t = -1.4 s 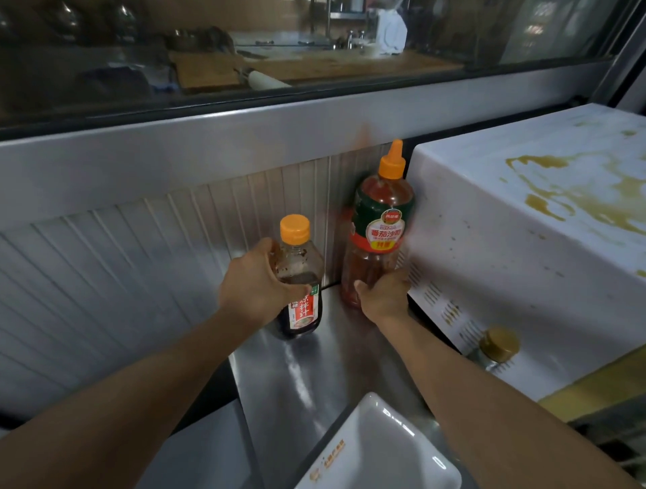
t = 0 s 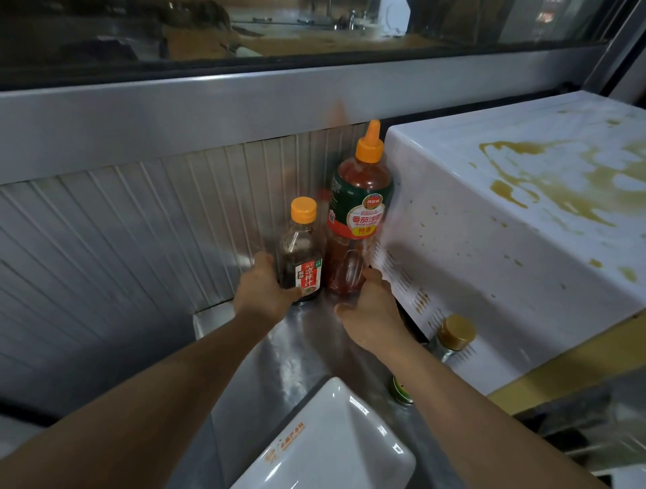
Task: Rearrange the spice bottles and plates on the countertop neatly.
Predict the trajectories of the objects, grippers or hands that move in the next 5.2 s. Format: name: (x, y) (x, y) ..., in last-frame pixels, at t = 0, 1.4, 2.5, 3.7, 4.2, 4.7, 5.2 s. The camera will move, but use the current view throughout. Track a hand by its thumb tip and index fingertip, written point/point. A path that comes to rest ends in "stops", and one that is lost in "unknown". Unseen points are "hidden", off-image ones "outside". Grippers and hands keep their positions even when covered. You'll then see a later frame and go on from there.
small bottle with gold cap and yellow label: (434, 355) (434, 355) (434, 355) (435, 366) (424, 364) (337, 350) (252, 303)
tall clear bottle with green label: hidden outside outside outside outside (584, 433) (384, 325)
left hand: (306, 288)/(276, 265) (289, 344)/(272, 289) outside/(494, 436) (454, 365)/(430, 345) (436, 347)/(418, 338) (349, 329)/(329, 328) (261, 279)/(243, 280)
right hand: (336, 299)/(355, 268) (339, 365)/(361, 301) outside outside outside (549, 436)/(640, 366) (352, 324)/(422, 278)

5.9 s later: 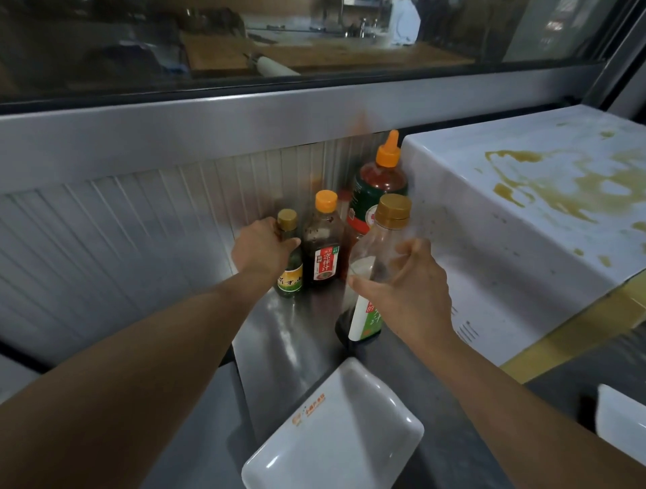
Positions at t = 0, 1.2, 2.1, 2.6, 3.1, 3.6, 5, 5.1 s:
tall clear bottle with green label: (372, 272) (267, 275) (258, 267) (260, 244) (260, 241) (253, 250) stops
left hand: (297, 237)/(282, 236) (195, 314)/(193, 280) (194, 336)/(192, 300) (199, 333)/(198, 302) (204, 333)/(202, 301) (225, 361)/(225, 318) outside outside
right hand: (345, 274)/(395, 246) (242, 271)/(290, 243) (248, 327)/(285, 298) (248, 301)/(279, 288) (249, 305)/(282, 284) (291, 371)/(325, 300) outside/(439, 393) (438, 482)/(430, 389)

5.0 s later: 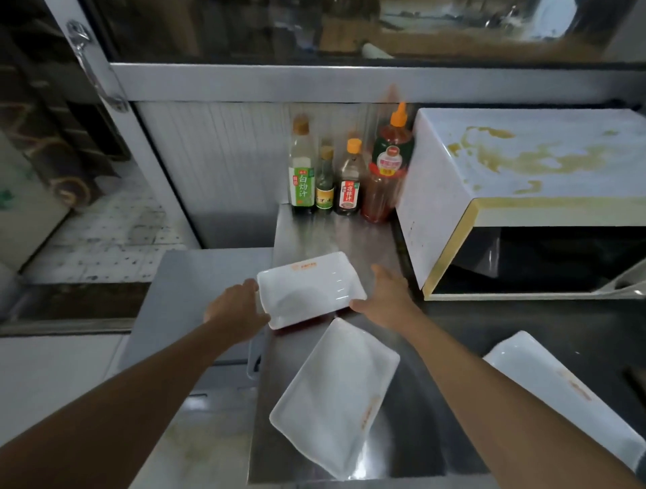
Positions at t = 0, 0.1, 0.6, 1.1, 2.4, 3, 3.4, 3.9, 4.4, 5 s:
white rectangular plate with orange logo: (310, 289) (310, 290) (314, 293) (314, 288) (336, 385) (328, 387) stops
white rectangular plate with orange logo: (565, 393) (565, 393) (565, 393) (565, 393) (565, 393) (565, 393) (565, 393) (562, 409) (552, 407) (453, 388)
left hand: (269, 314)/(254, 285) (270, 315)/(255, 289) (269, 310)/(259, 298) (266, 309)/(260, 300) (303, 453)/(295, 449) (381, 443)/(356, 427) (491, 427)/(463, 399) (504, 376)/(492, 345) (473, 371)/(470, 356) (366, 405)/(352, 393)
right hand: (350, 300)/(373, 265) (350, 300)/(372, 265) (353, 291)/(361, 277) (365, 277)/(362, 273) (379, 340)/(372, 333) (459, 381)/(458, 339) (609, 436)/(613, 406) (628, 459)/outside (632, 445)/(632, 427) (534, 378)/(516, 358)

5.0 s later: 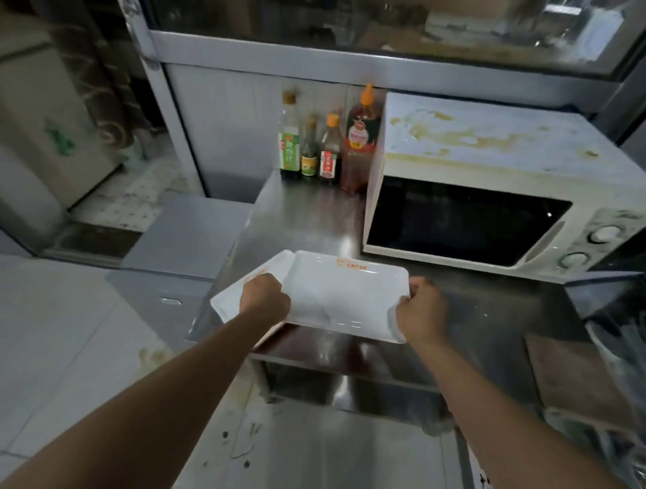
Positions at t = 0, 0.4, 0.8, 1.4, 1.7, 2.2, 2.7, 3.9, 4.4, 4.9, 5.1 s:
white rectangular plate with orange logo: (247, 290) (247, 290) (247, 290) (267, 295) (276, 297) (292, 301) (293, 247) (290, 210) (289, 207) (289, 200) (289, 200)
white rectangular plate with orange logo: hidden hidden hidden hidden hidden (293, 305) (293, 251) (290, 214) (289, 210) (288, 204) (288, 204)
white rectangular plate with orange logo: (345, 295) (285, 283) (274, 288) (273, 295) (273, 295) (275, 277) (284, 222) (293, 190) stops
left hand: (275, 293)/(271, 288) (221, 307)/(212, 310) (223, 327)/(227, 330) (230, 336)/(234, 334) (234, 329)/(236, 334) (236, 309)/(243, 314) (240, 238)/(244, 244) (257, 186)/(258, 193) (260, 190)/(257, 192) (266, 201)/(265, 184) (276, 214)/(270, 192)
right hand: (410, 299)/(403, 285) (341, 259)/(332, 251) (314, 256)/(305, 250) (307, 261)/(299, 256) (303, 264)/(304, 257) (306, 249)/(314, 252) (322, 205)/(326, 210) (327, 191)/(332, 193) (316, 197)/(329, 193) (309, 212)/(321, 194) (311, 220)/(323, 194)

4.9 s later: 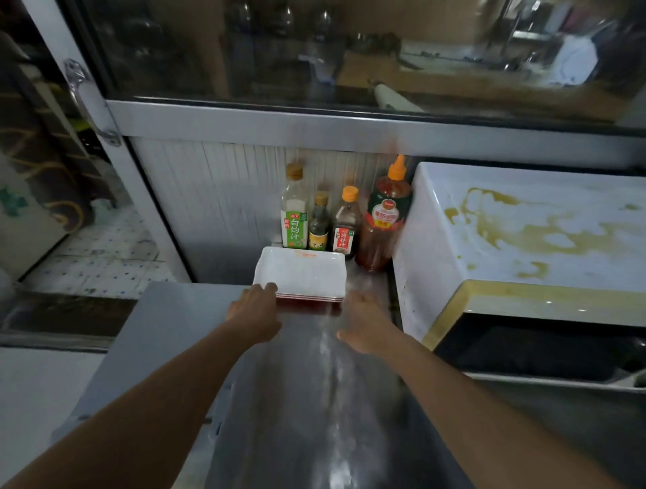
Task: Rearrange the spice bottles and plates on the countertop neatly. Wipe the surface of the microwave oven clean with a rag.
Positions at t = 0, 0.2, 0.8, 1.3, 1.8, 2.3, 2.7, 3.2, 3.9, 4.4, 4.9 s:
left hand: (277, 317)/(272, 289) (297, 350)/(284, 314) outside/(424, 437) outside outside outside outside outside outside outside outside
right hand: (338, 330)/(348, 298) (348, 358)/(357, 309) outside/(524, 445) outside outside outside outside outside outside outside outside

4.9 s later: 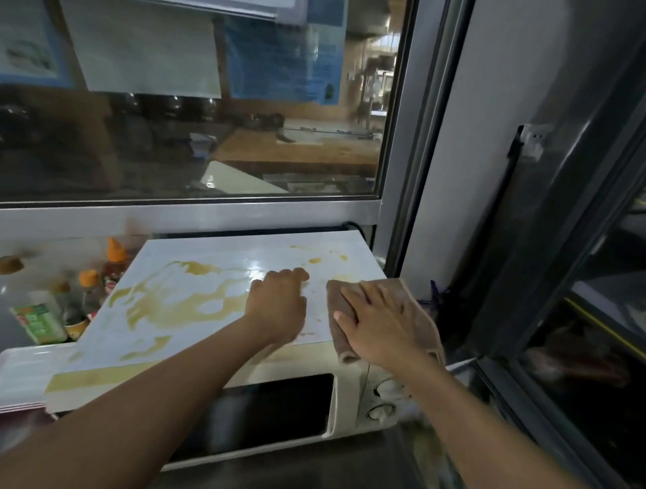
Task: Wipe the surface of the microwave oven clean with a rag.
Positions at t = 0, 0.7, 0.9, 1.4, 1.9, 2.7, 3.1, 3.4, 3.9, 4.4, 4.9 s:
brown rag: (384, 318) (348, 243) (331, 253) (316, 247) (283, 259) (204, 253) (174, 258) (150, 266) (136, 269) (168, 278) (251, 276)
left hand: (299, 289)/(306, 269) (280, 261)/(285, 261) (266, 256)/(267, 246) (241, 265)/(249, 252) (188, 267)/(201, 258) (140, 274)/(158, 256) (119, 281)/(131, 263) (103, 284)/(114, 272) (71, 302)/(89, 282) (83, 322)/(105, 301) (110, 322)/(124, 306)
right hand: (338, 308)/(342, 284) (321, 238)/(313, 230) (304, 257)/(292, 243) (289, 243)/(283, 234) (264, 261)/(252, 245) (185, 251)/(181, 238) (167, 256)/(152, 245) (139, 269)/(123, 258) (123, 269)/(121, 267) (158, 276)/(147, 260) (234, 277)/(227, 259)

